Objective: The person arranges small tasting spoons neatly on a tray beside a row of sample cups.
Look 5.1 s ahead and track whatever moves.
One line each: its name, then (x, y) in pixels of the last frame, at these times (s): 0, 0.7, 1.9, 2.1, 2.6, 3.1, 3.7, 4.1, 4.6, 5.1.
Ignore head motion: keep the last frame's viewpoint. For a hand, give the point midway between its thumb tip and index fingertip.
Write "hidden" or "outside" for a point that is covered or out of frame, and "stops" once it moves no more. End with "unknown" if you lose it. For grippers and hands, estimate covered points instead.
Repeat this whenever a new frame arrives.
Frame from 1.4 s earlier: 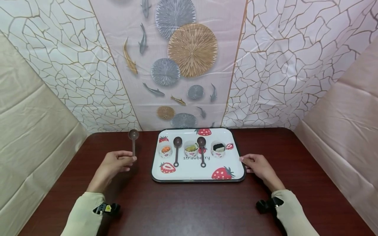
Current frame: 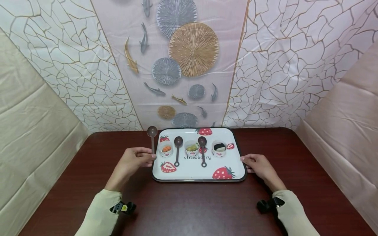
small dark brown plastic spoon: (152, 142) (160, 139) (176, 137) (178, 138) (186, 138) (191, 139) (198, 138) (203, 139) (209, 140) (214, 139)
left hand: (158, 154) (165, 152) (180, 150) (182, 151) (191, 151) (196, 150) (202, 151) (208, 152) (214, 154) (218, 154)

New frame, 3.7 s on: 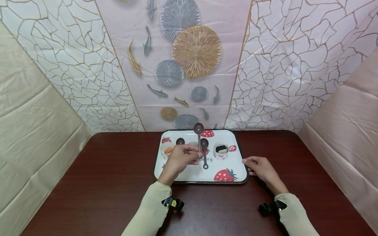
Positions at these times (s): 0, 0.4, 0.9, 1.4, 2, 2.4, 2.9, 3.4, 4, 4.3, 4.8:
small dark brown plastic spoon: (200, 140) (205, 141) (211, 141) (216, 141) (225, 142) (228, 145) (232, 148) (233, 152) stops
left hand: (204, 152) (209, 154) (215, 155) (220, 156) (229, 157) (234, 159) (237, 161) (236, 164) (236, 166) stops

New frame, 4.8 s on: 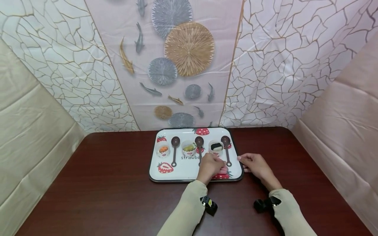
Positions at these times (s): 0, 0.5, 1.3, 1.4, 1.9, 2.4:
left hand: (229, 163) (231, 164) (207, 158) (203, 158) (178, 162) (158, 160)

